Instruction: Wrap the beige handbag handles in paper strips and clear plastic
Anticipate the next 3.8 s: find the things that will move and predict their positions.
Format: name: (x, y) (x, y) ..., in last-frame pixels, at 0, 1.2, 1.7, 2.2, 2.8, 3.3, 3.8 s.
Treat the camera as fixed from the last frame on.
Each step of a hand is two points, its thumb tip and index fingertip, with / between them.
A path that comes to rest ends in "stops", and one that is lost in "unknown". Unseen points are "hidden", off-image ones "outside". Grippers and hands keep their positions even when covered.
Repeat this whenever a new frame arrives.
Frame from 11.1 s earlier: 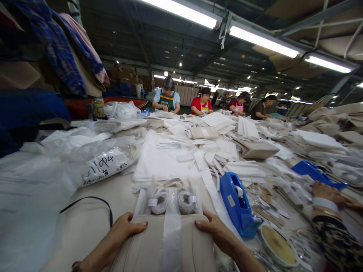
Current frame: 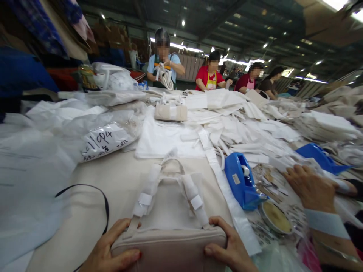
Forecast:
beige handbag with wrapped handles: (169, 234) (169, 231) (172, 230) (171, 227) (169, 224) stops
right hand: (207, 250)/(208, 230) (185, 211)/(196, 203) (194, 202)/(189, 200) (198, 199)/(188, 191) (188, 220)/(180, 211) (187, 217)/(178, 214) (185, 218)/(179, 215)

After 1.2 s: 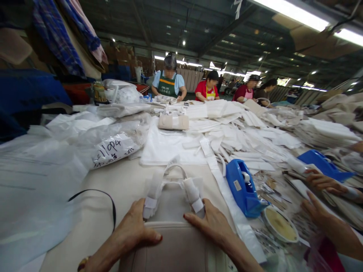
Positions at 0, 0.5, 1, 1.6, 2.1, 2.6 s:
beige handbag with wrapped handles: (172, 236) (174, 234) (174, 232) (172, 229) stops
left hand: (157, 233)/(152, 205) (157, 206)/(151, 199) (156, 197)/(152, 198) (150, 200)/(146, 195) (182, 198)/(186, 196) (184, 198)/(192, 201)
right hand: (187, 214)/(198, 208) (196, 205)/(191, 204) (200, 202)/(190, 195) (190, 223)/(183, 214) (189, 221)/(181, 217) (187, 222)/(182, 219)

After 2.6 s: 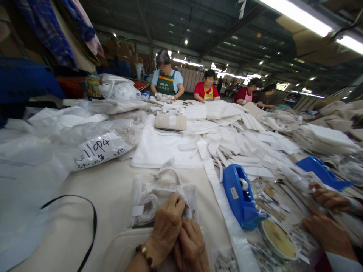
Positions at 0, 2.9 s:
beige handbag with wrapped handles: (159, 242) (167, 195)
left hand: (175, 207)/(184, 210) (171, 181)/(173, 186)
right hand: (177, 236)/(171, 233) (212, 175)/(209, 176)

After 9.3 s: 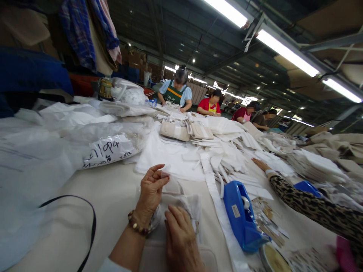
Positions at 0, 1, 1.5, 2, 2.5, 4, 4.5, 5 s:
beige handbag with wrapped handles: (167, 246) (160, 254) (162, 264) (161, 263) (163, 265) outside stops
translucent white paper strip: (169, 198) (174, 241) (162, 236) (168, 252) (169, 249) outside outside outside
left hand: (169, 178)/(162, 166) outside/(168, 262) outside/(144, 248) outside outside outside outside/(171, 267) outside
right hand: (171, 228)/(163, 217) (171, 216)/(162, 208) (181, 219)/(175, 217) (176, 211)/(166, 203) outside unknown

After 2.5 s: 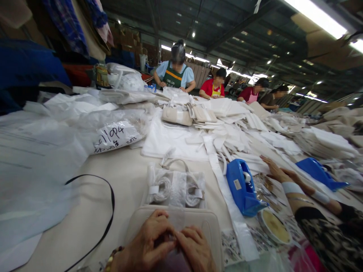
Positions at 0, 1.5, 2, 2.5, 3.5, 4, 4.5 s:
beige handbag with wrapped handles: (173, 223) (175, 235) (174, 235) (174, 235) (173, 234) (172, 235) (172, 232)
translucent white paper strip: (178, 212) (173, 249) (170, 259) outside (173, 254) (173, 254) (172, 241)
left hand: (172, 244)/(176, 242) (170, 244)/(182, 229) (176, 249)/(181, 226) (179, 255)/(181, 231) (167, 258)/(182, 236) outside outside

